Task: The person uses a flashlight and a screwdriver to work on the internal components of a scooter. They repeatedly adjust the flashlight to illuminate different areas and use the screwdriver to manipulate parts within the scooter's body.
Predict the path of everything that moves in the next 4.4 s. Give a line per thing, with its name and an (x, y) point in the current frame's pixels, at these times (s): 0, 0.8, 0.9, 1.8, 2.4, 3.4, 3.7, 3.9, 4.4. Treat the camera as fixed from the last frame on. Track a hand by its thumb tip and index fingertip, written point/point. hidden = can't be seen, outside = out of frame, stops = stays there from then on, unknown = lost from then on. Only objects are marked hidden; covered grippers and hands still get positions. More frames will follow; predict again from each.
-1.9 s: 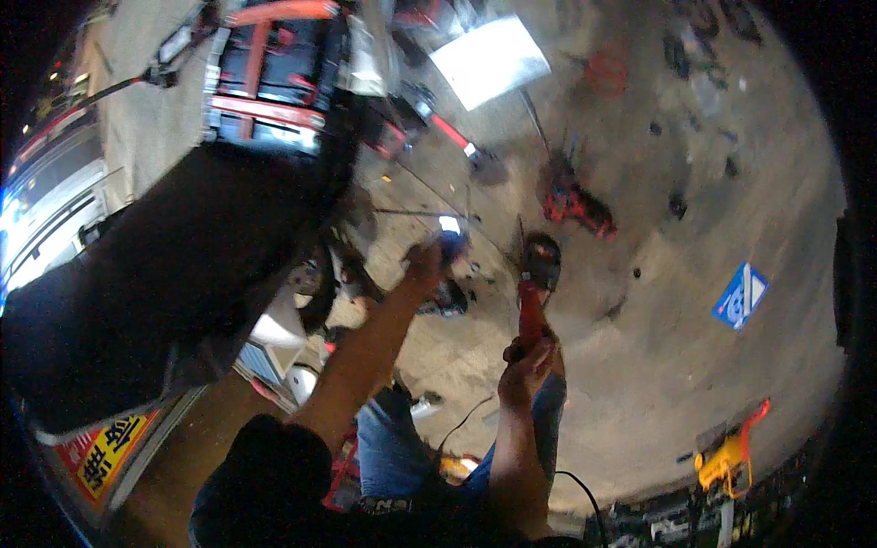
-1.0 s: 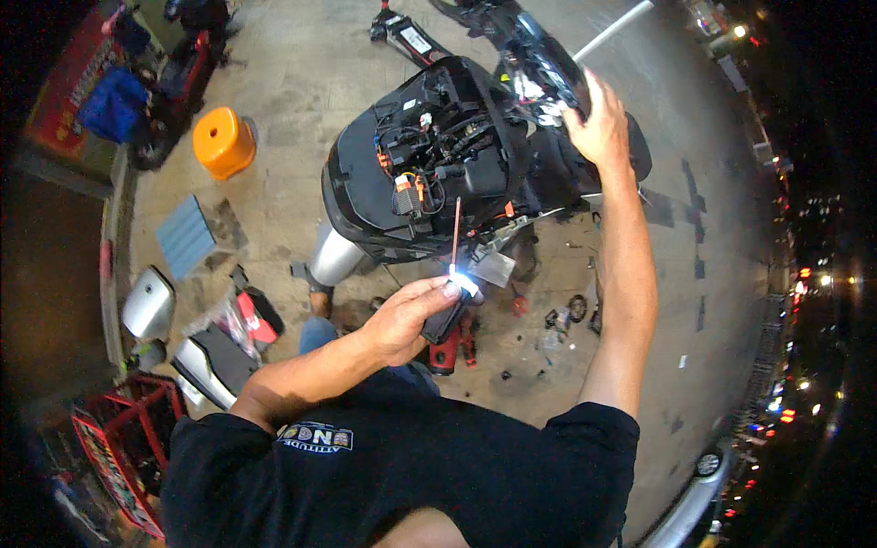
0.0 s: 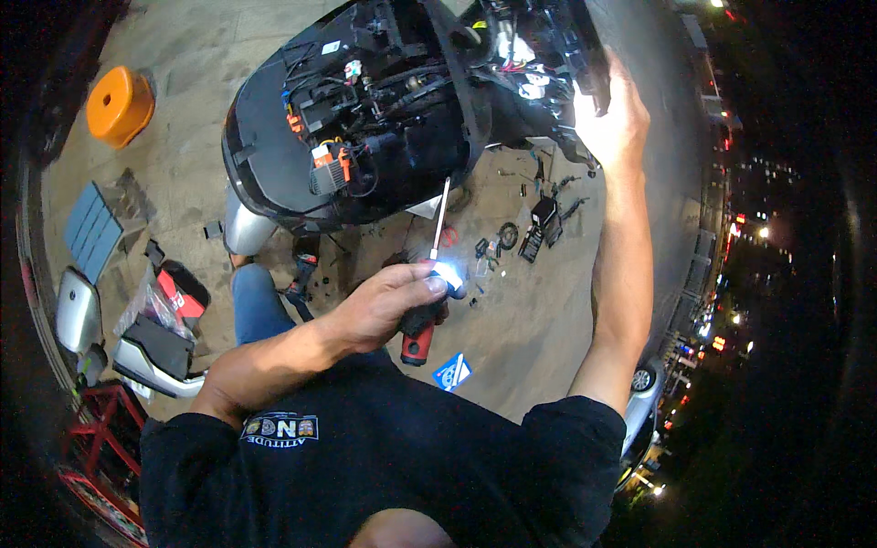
small black LED flashlight: (433, 295) (457, 307) (457, 310) (480, 303) (486, 246) (509, 129) (493, 94) (473, 65) (425, 35)
red-handled screwdriver: (428, 290) (452, 307) (451, 310) (471, 294) (472, 239) (483, 164) (467, 129) (459, 120) (459, 92)
left hand: (439, 284)/(455, 292) (467, 299)/(479, 302) (470, 301)/(482, 307) (495, 295)/(507, 306) (500, 243)/(524, 258) (527, 103)/(544, 139) (517, 74)/(524, 112) (493, 41)/(501, 72) (445, 6)/(452, 42)
right hand: (588, 84)/(606, 49) (586, 105)/(607, 74) (586, 107)/(608, 75) (591, 105)/(607, 74) (594, 110)/(614, 77) (590, 167)/(649, 156) (470, 168)/(515, 141) (444, 133)/(473, 117) (447, 123)/(470, 105)

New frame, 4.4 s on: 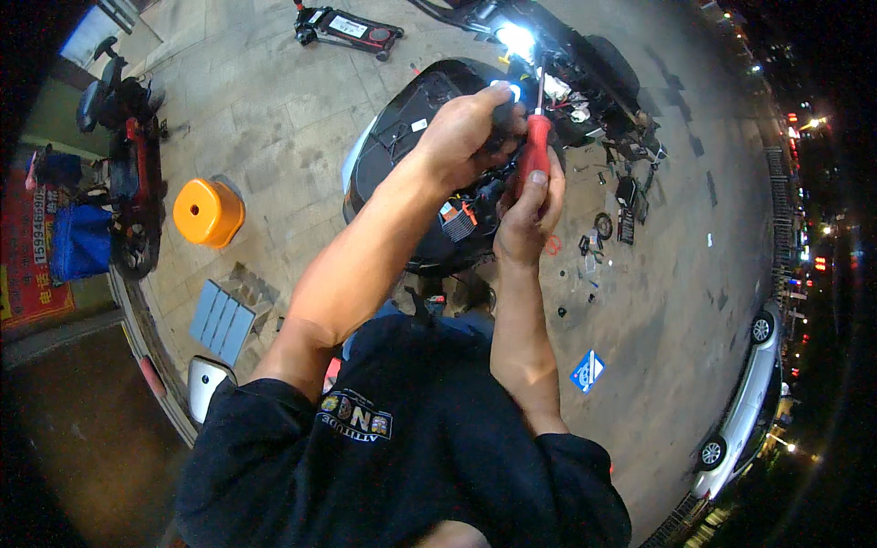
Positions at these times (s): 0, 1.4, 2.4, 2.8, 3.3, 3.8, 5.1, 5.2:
small black LED flashlight: (502, 111) (509, 105) (507, 128) (505, 131) (498, 125) (509, 119) (608, 232) (607, 232)
red-handled screwdriver: (536, 140) (535, 132) (527, 138) (522, 137) (527, 135) (528, 139) (557, 149) (558, 148)
left hand: (505, 85)/(521, 110) (509, 77)/(532, 101) (518, 103)/(525, 123) (514, 107)/(521, 129) (506, 95)/(515, 118) (522, 103)/(526, 121) (623, 202)/(622, 229) (622, 202)/(621, 229)
right hand: (539, 167)/(546, 145) (548, 154)/(524, 125) (537, 169)/(525, 150) (528, 169)/(520, 150) (507, 162)/(535, 145) (533, 176)/(523, 143) (532, 205)/(542, 189) (532, 205)/(540, 187)

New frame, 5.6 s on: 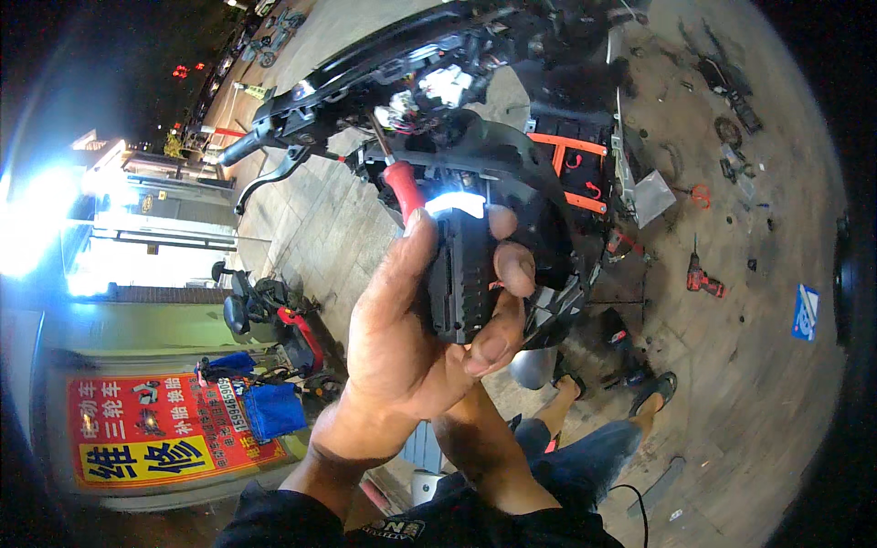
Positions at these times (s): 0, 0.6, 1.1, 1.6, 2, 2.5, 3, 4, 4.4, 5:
small black LED flashlight: (458, 264) (343, 261) (334, 264) (348, 258) (361, 236) (612, 267) (640, 289) (639, 378) (569, 412) (506, 377)
red-handled screwdriver: (400, 181) (423, 189) (418, 190) (424, 195) (486, 245) (707, 361) (713, 343) (689, 272) (590, 410) (514, 385)
left hand: (401, 213)/(497, 218) (302, 229)/(366, 216) (301, 241)/(350, 227) (319, 233)/(358, 226) (365, 213)/(375, 208) (645, 271)/(646, 269) (650, 286)/(642, 289) (657, 368)/(649, 343) (563, 390)/(595, 375) (493, 354)/(523, 354)
right hand: (447, 274)/(462, 230) (457, 238)/(452, 209) (431, 247)/(467, 218) (438, 256)/(475, 233) (514, 326)/(551, 293) (737, 413)/(746, 382) (727, 351)/(725, 352) (719, 302)/(719, 277) (508, 89)/(460, 17) (453, 22)/(392, 7)

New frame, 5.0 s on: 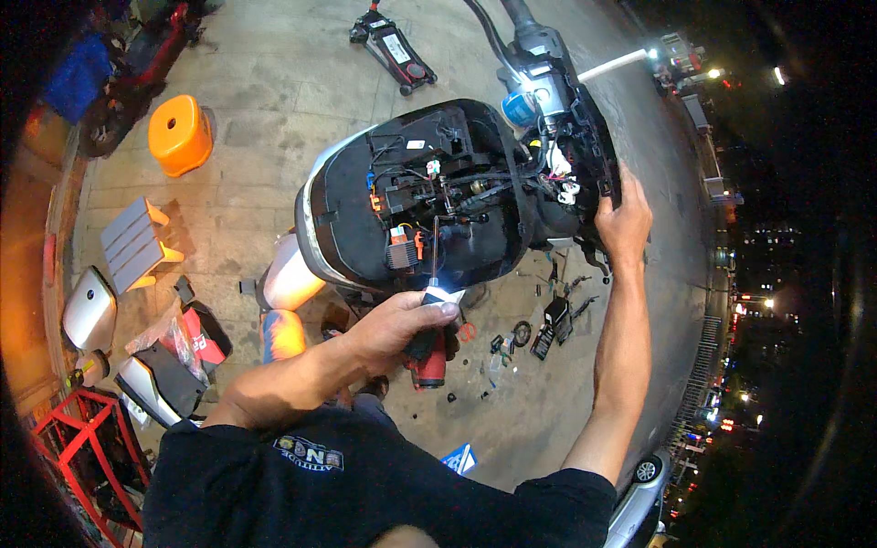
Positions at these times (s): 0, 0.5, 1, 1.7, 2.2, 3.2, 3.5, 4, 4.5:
small black LED flashlight: (432, 321) (459, 304) (477, 300) (513, 349) (532, 349) (583, 323) (590, 248) (609, 196) (613, 200)
red-handled screwdriver: (433, 330) (459, 314) (474, 305) (509, 359) (532, 364) (583, 359) (653, 323) (665, 271) (666, 261)
left hand: (455, 304)/(455, 319) (485, 285)/(486, 306) (498, 276)/(501, 303) (534, 338)/(532, 353) (553, 333)/(551, 350) (599, 296)/(601, 313) (589, 262)/(597, 238) (596, 196)/(615, 178) (601, 197)/(618, 181)
right hand: (609, 192)/(623, 158) (616, 196)/(626, 165) (622, 191)/(629, 164) (605, 214)/(623, 171) (615, 218)/(621, 173) (557, 375)/(591, 347) (666, 348)/(680, 339) (690, 286)/(698, 275) (697, 273)/(700, 264)

